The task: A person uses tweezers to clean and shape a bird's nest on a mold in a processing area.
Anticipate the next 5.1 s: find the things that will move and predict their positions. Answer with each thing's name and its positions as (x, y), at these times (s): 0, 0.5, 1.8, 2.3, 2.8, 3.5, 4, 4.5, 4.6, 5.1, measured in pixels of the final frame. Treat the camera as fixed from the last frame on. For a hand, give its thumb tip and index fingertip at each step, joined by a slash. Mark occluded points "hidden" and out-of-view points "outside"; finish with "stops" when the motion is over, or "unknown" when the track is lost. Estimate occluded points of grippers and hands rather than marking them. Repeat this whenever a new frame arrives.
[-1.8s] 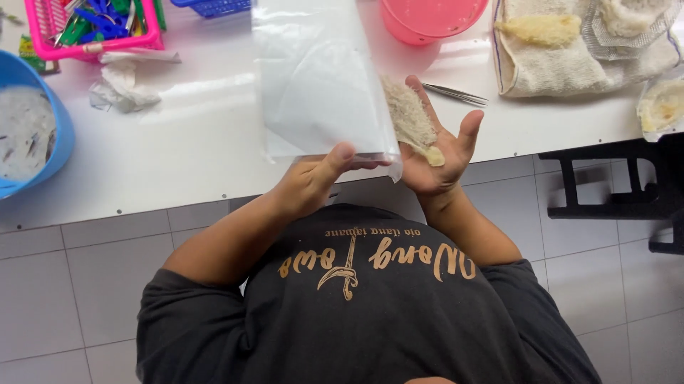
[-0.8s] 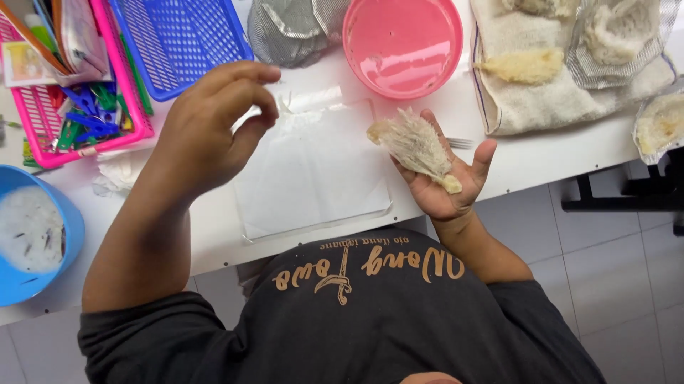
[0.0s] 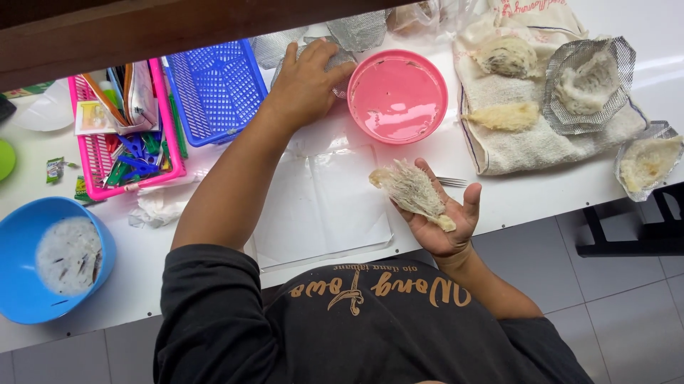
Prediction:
whitish fibrous bird's nest: (411, 192) (410, 197) (424, 206) (424, 201) (424, 201) (424, 208) (422, 207) (391, 184) (353, 215) (317, 223)
small wire mesh mold: (276, 47) (297, 31) (337, 250) hidden hidden (269, 44) stops
wire mesh mold: (310, 70) (310, 70) (310, 70) (310, 70) (310, 70) (320, 87) (266, 105) (303, 193) (315, 196) (330, 207)
left hand: (333, 88)/(353, 68) (276, 49)/(289, 10) (311, 230)/(332, 204) unknown
right hand: (478, 185)/(419, 160) (475, 189)/(418, 163) (500, 205)/(445, 165) (497, 200)/(445, 163) (494, 201)/(441, 167) (491, 206)/(441, 169) (493, 203)/(442, 165) (487, 186)/(426, 132) (420, 224)/(385, 156) (366, 197)/(364, 165)

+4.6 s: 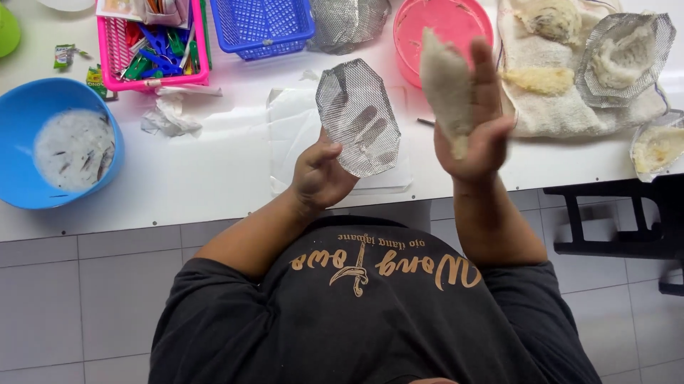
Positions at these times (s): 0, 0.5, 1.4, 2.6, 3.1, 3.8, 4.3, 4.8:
whitish fibrous bird's nest: (447, 87) (372, 129) (405, 137) outside outside outside stops
wire mesh mold: (358, 117) (369, 134) (396, 141) outside outside outside stops
metal tweezers: (429, 123) (429, 123) (429, 123) (429, 123) (429, 123) (429, 123) (452, 135) (586, 78)
left hand: (341, 149)/(352, 97) (361, 157)/(362, 114) (380, 162)/(375, 105) (302, 144)/(298, 102) (291, 147)/(285, 109) (299, 151)/(309, 149) (297, 165)/(299, 146) (299, 176)/(300, 149)
right hand: (491, 125)/(467, 54) (435, 98)/(441, 64) (427, 137)/(427, 106) outside outside (512, 131)/(510, 114) (471, 141)/(466, 127) (571, 90)/(588, 63)

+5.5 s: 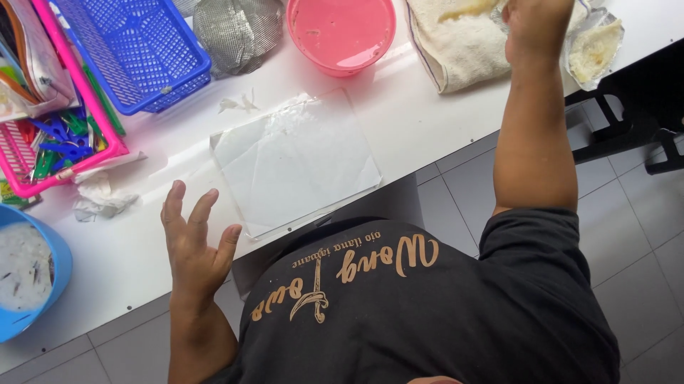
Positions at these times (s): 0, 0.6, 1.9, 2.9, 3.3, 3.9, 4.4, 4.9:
metal tweezers: (416, 113) (341, 199) (338, 128) (336, 138) (333, 143) stops
yellowish elongated bird's nest: (381, 95) (306, 164) (311, 170) stops
left hand: (236, 221)/(214, 194) (256, 219)/(250, 185) (305, 199)/(310, 156) stops

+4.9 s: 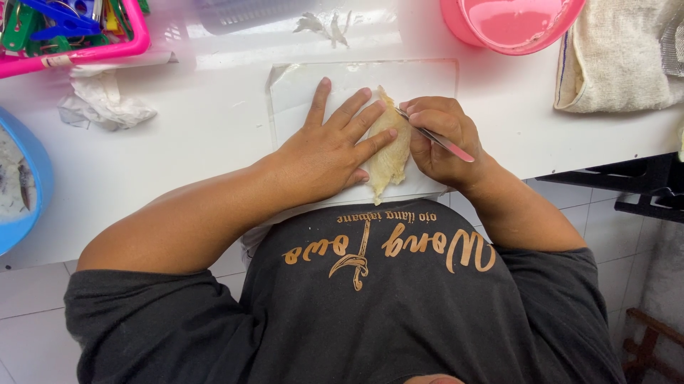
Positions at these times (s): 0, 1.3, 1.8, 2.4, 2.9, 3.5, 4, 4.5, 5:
metal tweezers: (434, 135) (439, 84) (437, 102) (477, 123) (424, 138) (424, 139) (424, 138) (426, 139) (568, 23)
left hand: (367, 177)/(393, 131) (369, 169)/(389, 118) (368, 169)/(389, 119) (356, 168)/(381, 127) (354, 168)/(381, 131) (352, 169)/(381, 132) (353, 170)/(381, 131) (353, 170)/(381, 132) (361, 165)/(380, 138)
right hand: (415, 126)/(415, 117) (421, 89)/(411, 76) (420, 93)/(412, 94) (450, 114)/(455, 103) (406, 133)/(407, 126) (408, 132)/(407, 127) (404, 133)/(406, 128) (406, 132)/(407, 129) (578, 24)/(575, 25)

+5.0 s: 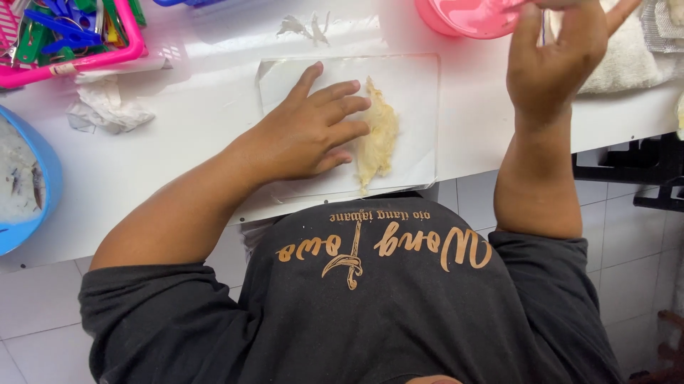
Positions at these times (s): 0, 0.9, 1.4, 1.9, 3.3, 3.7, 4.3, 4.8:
metal tweezers: (531, 3) (429, 144) (428, 145) (421, 144) (427, 145) (418, 144) stops
left hand: (349, 156)/(365, 128) (356, 173)/(382, 133) stops
right hand: (540, 3)/(537, 4) (403, 136)/(412, 133) (404, 137)/(410, 136) (399, 138)/(407, 134) (406, 137)/(411, 133) (396, 137)/(404, 133) stops

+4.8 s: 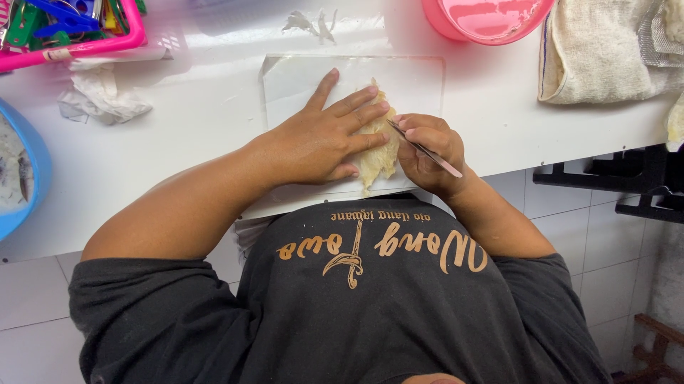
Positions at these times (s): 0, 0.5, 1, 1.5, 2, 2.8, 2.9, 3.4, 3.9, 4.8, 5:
metal tweezers: (425, 149) (422, 149) (419, 150) (442, 144) (433, 144) (531, 105) (548, 98) (455, 174) (440, 186) (451, 158) (464, 162)
yellowish elongated bird's nest: (378, 141) (378, 141) (378, 140) (379, 141) (379, 140) (383, 136) (383, 136) (386, 135) (387, 133) stops
left hand: (355, 176)/(386, 136) (356, 175)/(386, 136) (355, 175)/(387, 135) (356, 176)/(387, 135) (356, 175)/(387, 136) (347, 157)/(369, 131) (347, 161)/(366, 144) (364, 190)/(392, 162) (368, 190)/(392, 160) (369, 186)/(396, 155) (368, 186)/(394, 154)
right hand: (401, 140)/(412, 135) (402, 138)/(409, 135) (400, 138)/(407, 139) (414, 137)/(426, 133) (407, 138)/(418, 132) unknown

